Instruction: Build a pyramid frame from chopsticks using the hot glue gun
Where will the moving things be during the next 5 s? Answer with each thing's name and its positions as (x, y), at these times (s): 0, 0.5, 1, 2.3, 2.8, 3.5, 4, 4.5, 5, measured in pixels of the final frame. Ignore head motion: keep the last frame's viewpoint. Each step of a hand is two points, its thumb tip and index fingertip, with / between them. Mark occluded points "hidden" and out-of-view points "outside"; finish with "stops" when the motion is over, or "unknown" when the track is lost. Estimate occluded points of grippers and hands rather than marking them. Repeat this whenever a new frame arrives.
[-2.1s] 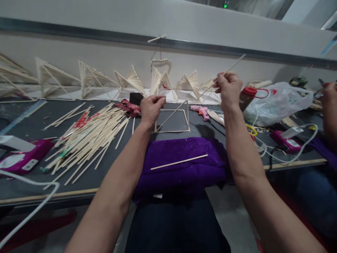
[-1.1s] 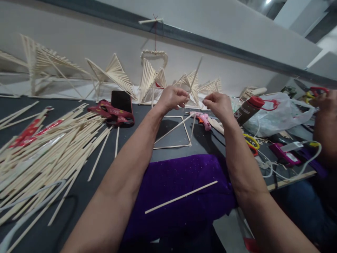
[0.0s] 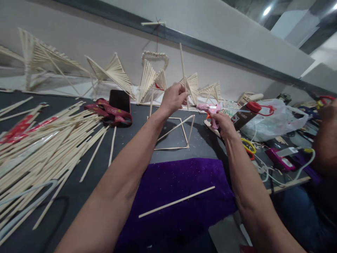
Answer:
pink hot glue gun: (212, 111) (214, 110) (215, 110) (204, 119) (201, 120) (203, 123) stops
wooden chopstick: (184, 77) (176, 68) (174, 69) (177, 85) (179, 93) (182, 95) stops
left hand: (186, 96)/(186, 95) (185, 83)/(186, 81) (184, 83)/(184, 85) (185, 105)/(184, 101) (180, 111)/(182, 109) stops
right hand: (209, 116)/(212, 116) (216, 112)/(212, 115) (215, 112)/(213, 117) (200, 119)/(199, 121) (200, 120)/(203, 129) (186, 121)/(183, 123) (186, 121)/(182, 122) stops

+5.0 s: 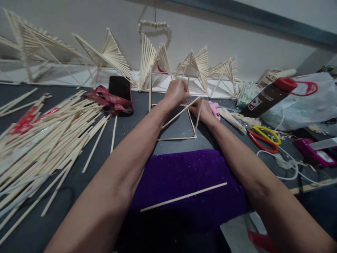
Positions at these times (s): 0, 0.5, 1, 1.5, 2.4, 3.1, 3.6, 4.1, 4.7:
wooden chopstick: (189, 79) (191, 80) (191, 79) (192, 79) (192, 79) (191, 81) (192, 90) stops
right hand: (190, 107)/(187, 107) (187, 104)/(188, 106) (183, 102)/(186, 103) (183, 101)/(186, 105) (183, 102)/(187, 104) (192, 97)/(192, 99) (201, 87)/(198, 92) (220, 74)/(216, 89) (224, 171)/(213, 170)

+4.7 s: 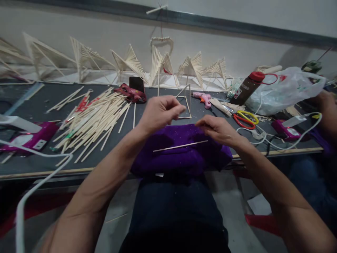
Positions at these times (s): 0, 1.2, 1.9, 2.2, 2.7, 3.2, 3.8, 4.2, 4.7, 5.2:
wooden chopstick: (181, 146) (183, 145) (184, 142) (184, 141) (183, 139) (186, 138) (185, 136) (185, 135) stops
left hand: (183, 108)/(179, 114) (186, 150)/(184, 145) (187, 145)/(183, 145) (187, 144)/(183, 145) (186, 142)/(183, 143) (188, 139)/(185, 141) (188, 136)/(186, 137) stops
right hand: (201, 130)/(196, 130) (206, 113)/(208, 121) (225, 141)/(222, 139) (224, 145)/(219, 144) (225, 140)/(223, 142) (207, 142)/(207, 133) (207, 137)/(205, 129) stops

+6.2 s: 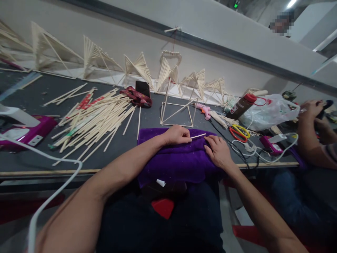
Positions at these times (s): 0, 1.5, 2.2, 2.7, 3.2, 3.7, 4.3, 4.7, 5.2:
wooden chopstick: (186, 139) (192, 50) (184, 59) (186, 55) (190, 51) (192, 56) (184, 55) (188, 74) (188, 86)
left hand: (190, 141)/(186, 143) (195, 69)/(192, 67) (185, 72)/(186, 70) (187, 69)/(188, 68) (195, 55)/(196, 53) (200, 59)/(197, 56) (188, 71)/(188, 69) (188, 83)/(188, 83) (187, 91)/(187, 93)
right hand: (205, 145)/(204, 138) (214, 81)/(213, 92) (207, 91)/(207, 86) (213, 82)/(216, 80) (165, 150)/(161, 144) (160, 158)/(157, 150) (201, 92)/(201, 95) (198, 93)/(198, 95) (196, 98)/(196, 101)

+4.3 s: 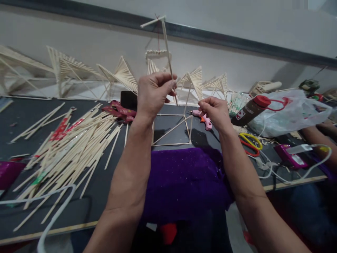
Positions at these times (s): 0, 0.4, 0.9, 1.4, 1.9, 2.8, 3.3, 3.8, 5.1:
pink hot glue gun: (203, 117) (203, 117) (203, 117) (203, 117) (203, 117) (214, 107) (225, 90) (219, 92) (215, 95)
wooden chopstick: (170, 62) (179, 82) (182, 96) (184, 98) (182, 87) (174, 76) (153, 64) (139, 62) (143, 65)
left hand: (178, 82)/(178, 80) (181, 94)/(182, 94) (181, 102)/(182, 105) (183, 105)/(185, 106) (183, 98)/(185, 97) (181, 88)/(181, 87) (165, 65)/(162, 69) (144, 60)/(144, 60) (150, 60)/(149, 64)
right hand: (200, 104)/(200, 107) (195, 104)/(196, 107) (193, 110)/(194, 112) (193, 113)/(193, 115) (210, 113)/(209, 115) (214, 114)/(214, 116) (221, 100)/(218, 97) (218, 97)/(212, 103) (213, 98)/(211, 109)

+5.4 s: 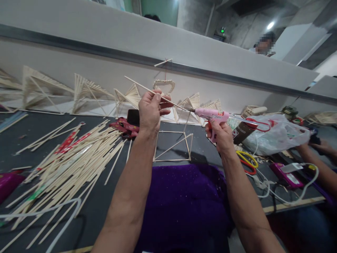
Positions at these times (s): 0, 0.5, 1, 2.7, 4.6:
pink hot glue gun: (212, 118) (230, 115) (221, 135) (217, 141) (217, 141)
wooden chopstick: (156, 94) (155, 87) (169, 88) (181, 114) hidden
left hand: (160, 92)/(159, 93) (168, 95)/(167, 93) (184, 100)/(179, 98) (182, 124)/(184, 123) unknown
right hand: (211, 119)/(209, 126) (229, 117)/(224, 121) (216, 137)/(218, 137) (190, 133)/(188, 132) (187, 134)/(186, 131)

